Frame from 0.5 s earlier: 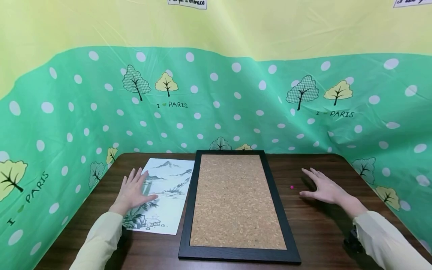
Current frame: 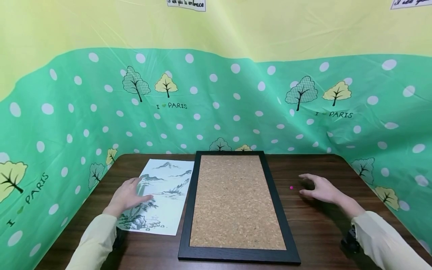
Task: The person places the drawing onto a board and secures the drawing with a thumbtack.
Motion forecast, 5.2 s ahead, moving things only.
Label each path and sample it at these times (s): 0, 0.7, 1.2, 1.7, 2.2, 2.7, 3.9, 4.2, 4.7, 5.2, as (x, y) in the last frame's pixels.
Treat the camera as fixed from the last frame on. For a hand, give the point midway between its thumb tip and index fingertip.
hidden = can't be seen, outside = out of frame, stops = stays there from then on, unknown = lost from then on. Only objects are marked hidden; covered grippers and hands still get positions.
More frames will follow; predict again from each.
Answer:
ink landscape drawing on white paper: (161, 194) (161, 194) (161, 194) (160, 194) (159, 196) (157, 197) (159, 181) (177, 184) (201, 187) (222, 191)
left hand: (151, 188) (143, 192) (139, 193) (139, 195) (138, 199) (134, 197) (141, 185) (156, 184) (180, 186) (202, 191)
right hand: (307, 185) (304, 189) (301, 189) (299, 189) (299, 189) (300, 189) (301, 188) (300, 187) (297, 188) (295, 190)

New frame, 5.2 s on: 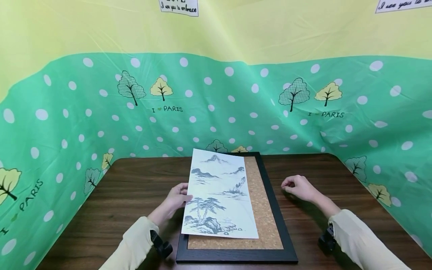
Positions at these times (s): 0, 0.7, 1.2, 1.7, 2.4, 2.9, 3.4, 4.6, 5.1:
ink landscape drawing on white paper: (219, 192) (230, 199) stops
pink thumbtack: (283, 187) (282, 189) (282, 188) (282, 189) (270, 180) (257, 174) (246, 170) (233, 166) (233, 166)
left hand: (199, 193) (208, 200) (209, 201) (195, 194) (194, 200) stops
right hand: (291, 189) (289, 190) (289, 190) (289, 190) (277, 182) (263, 176) (252, 173) (240, 167) (240, 167)

